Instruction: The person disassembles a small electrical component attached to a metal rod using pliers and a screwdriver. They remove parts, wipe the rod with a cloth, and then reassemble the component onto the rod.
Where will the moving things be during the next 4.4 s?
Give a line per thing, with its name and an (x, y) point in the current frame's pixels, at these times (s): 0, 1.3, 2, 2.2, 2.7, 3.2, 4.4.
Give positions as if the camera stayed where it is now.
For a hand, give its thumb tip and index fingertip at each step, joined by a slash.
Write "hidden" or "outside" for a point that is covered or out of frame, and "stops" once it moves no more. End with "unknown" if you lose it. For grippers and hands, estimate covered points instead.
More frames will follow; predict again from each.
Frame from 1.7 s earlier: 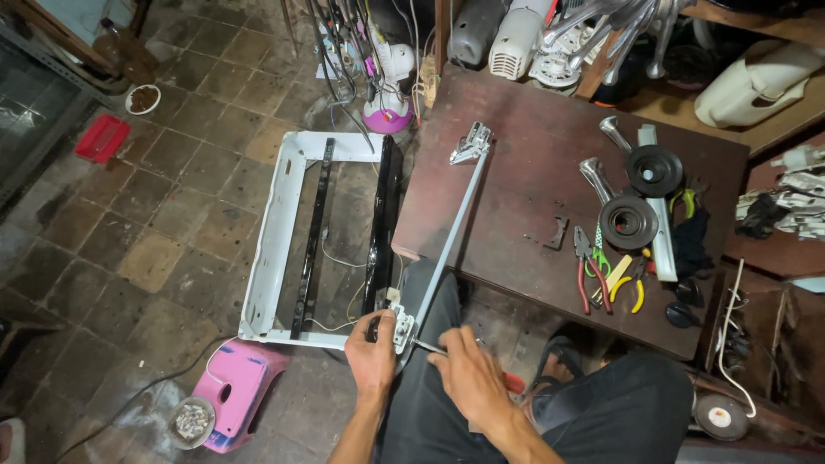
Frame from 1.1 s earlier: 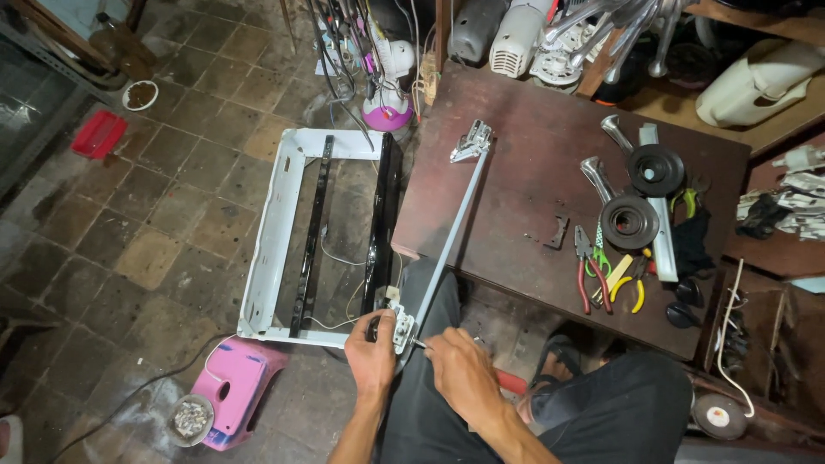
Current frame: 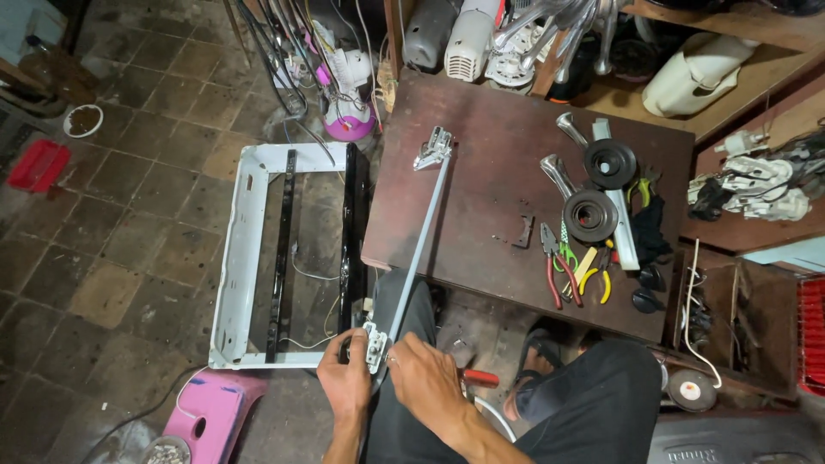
bent gray metal rod: (414, 266) (412, 266) (404, 266) (393, 260) (396, 272) (393, 275) (405, 268)
small metal valve component: (374, 344) (373, 347) (355, 345) (339, 336) (349, 342) (345, 341) (355, 341)
red-handled screwdriver: (464, 374) (464, 377) (508, 333) (495, 346) (453, 390) (425, 379) (442, 368)
left hand: (359, 333)/(364, 332) (357, 332)/(364, 333) (375, 352)/(350, 346) (355, 345)/(341, 340) (372, 359)/(361, 344) (367, 360)/(366, 344) (379, 361)/(366, 342)
right hand: (392, 361)/(398, 368) (392, 361)/(398, 369) (500, 267)/(499, 273) (497, 357)/(486, 360) (448, 398)/(446, 366) (419, 386)/(410, 367) (429, 362)/(431, 376)

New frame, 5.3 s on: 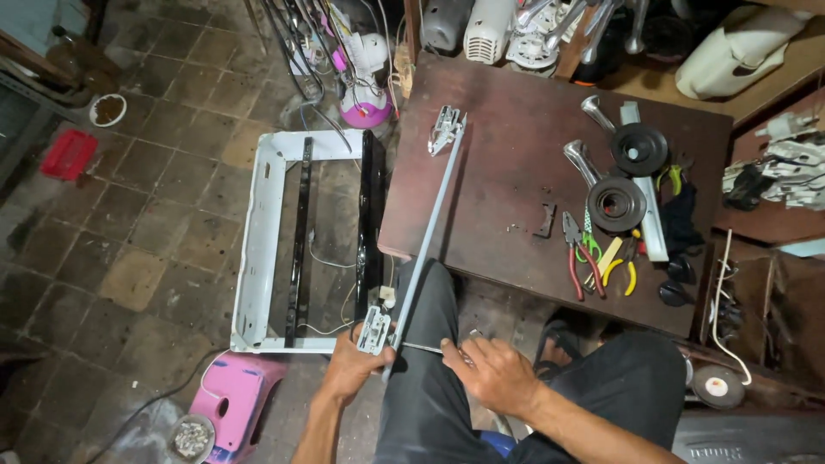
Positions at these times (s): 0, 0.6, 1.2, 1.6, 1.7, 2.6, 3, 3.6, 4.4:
red-handled screwdriver: (458, 356) (465, 362) (469, 357) (467, 353) (469, 353) (484, 360) (485, 357) (478, 348) hidden
right hand: (443, 359)/(446, 343) (455, 357)/(443, 365) (453, 361)/(452, 347) (441, 353)/(447, 357) (437, 348)/(447, 354) (425, 350)/(429, 349) (418, 345)/(421, 349) (404, 338)/(404, 339) (399, 338)/(394, 334)

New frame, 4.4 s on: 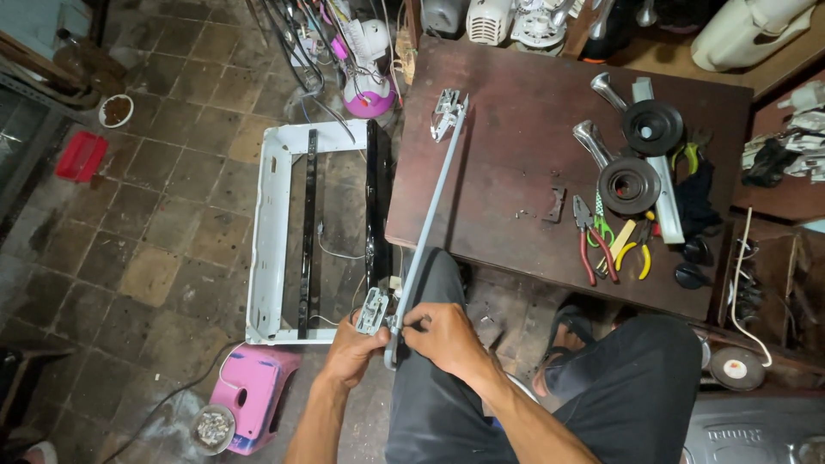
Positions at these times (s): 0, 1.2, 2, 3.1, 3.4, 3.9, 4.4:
right hand: (406, 329)/(401, 325) (404, 331)/(401, 331) (404, 325)/(401, 333) (405, 330)/(405, 329) (407, 330)/(403, 329) (402, 329)/(403, 321) (421, 319)/(423, 315)

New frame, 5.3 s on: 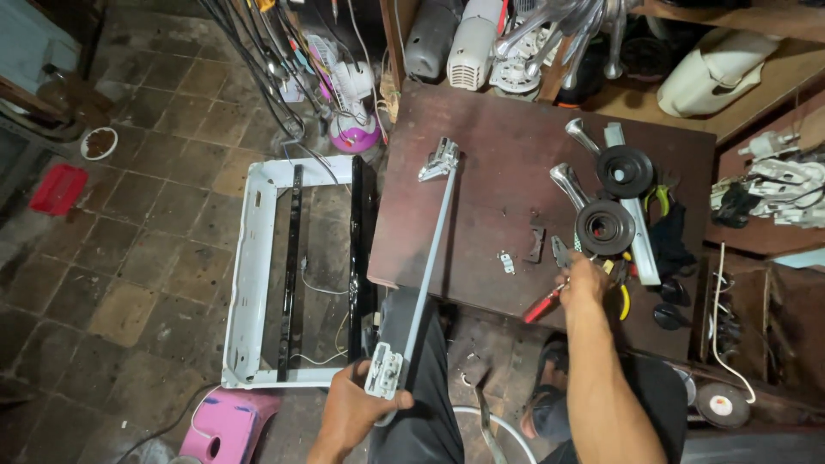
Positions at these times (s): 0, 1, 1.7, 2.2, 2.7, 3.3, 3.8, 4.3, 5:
bent gray metal rod: (425, 286) (427, 277) (449, 254) (474, 204) (465, 217) (473, 215) stops
small metal valve component: (383, 371) (391, 379) (337, 352) (339, 349) (341, 347) (347, 359) (372, 370) (466, 321) (516, 290)
red-handled screwdriver: (548, 302) (554, 279) stops
left hand: (415, 397)/(394, 377) (426, 404)/(387, 374) (378, 365)/(346, 334) unknown
right hand: (569, 257)/(573, 256) (412, 295)/(417, 306) (449, 251)/(427, 264) (475, 180)/(462, 193) (471, 186)/(461, 191) (456, 225)/(477, 207) (472, 285)/(485, 265) (504, 418)/(506, 392) (664, 262)/(669, 229)

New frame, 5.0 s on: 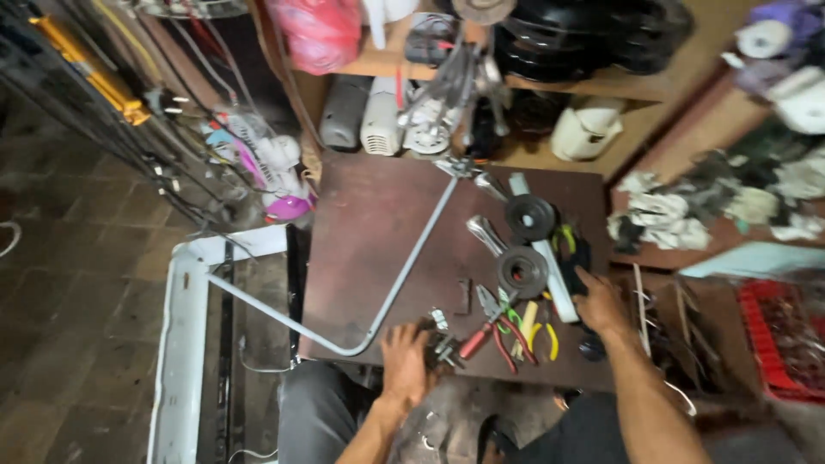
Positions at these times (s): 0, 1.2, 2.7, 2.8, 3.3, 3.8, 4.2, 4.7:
small metal valve component: (443, 351) (427, 351) stops
black cloth: (576, 267) (471, 354) (395, 295) (371, 335) (370, 324) (364, 328) (340, 345) (386, 298)
left hand: (445, 370)/(436, 333) (287, 312)/(286, 333) (260, 322)/(282, 325) (260, 322)/(282, 325) (270, 322)/(292, 325) (257, 326)/(282, 328) stops
right hand: (579, 298)/(577, 267) (485, 334)/(491, 319) (393, 279)/(417, 286) (368, 305)/(396, 314) (376, 302)/(406, 304) (380, 315)/(398, 317) (323, 356)/(338, 329) (381, 296)/(382, 285)

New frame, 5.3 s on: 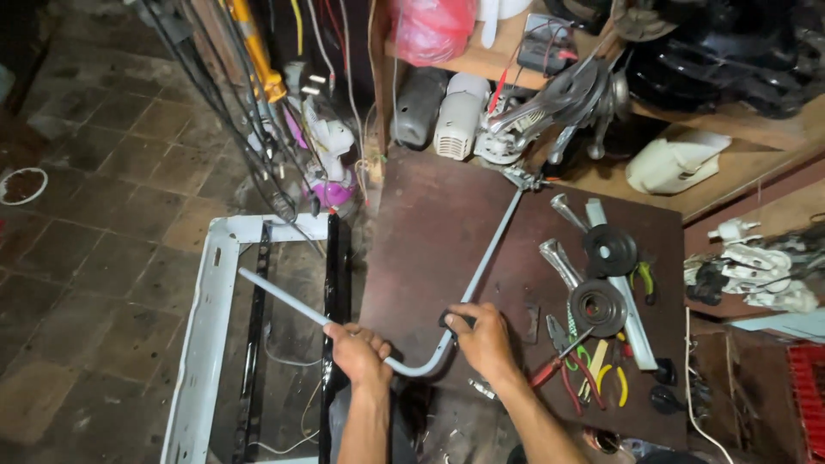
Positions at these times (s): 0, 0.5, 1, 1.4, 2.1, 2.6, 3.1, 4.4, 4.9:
bent gray metal rod: (470, 290) (467, 266) (457, 275) (461, 279) (462, 291) (470, 296) (489, 321) stops
small metal valve component: (482, 387) (482, 387) (482, 387) (482, 387) (482, 387) (502, 377) (515, 449) outside outside
black cloth: (454, 320) (500, 211) (636, 266) (641, 285) (648, 294) stops
left hand: (326, 324)/(355, 330) (318, 309)/(348, 309) (331, 295)/(338, 313) (341, 314)/(342, 329) (360, 336)/(351, 341) (366, 323)/(345, 328) outside/(499, 449) (465, 457)/outside (429, 432)/(447, 450)
right hand: (452, 312)/(454, 302) (498, 207)/(501, 205) (629, 259)/(640, 254) (632, 285)/(645, 277) (608, 353)/(623, 339) (503, 403)/(518, 361) outside/(521, 450) outside (542, 367)/(561, 372)

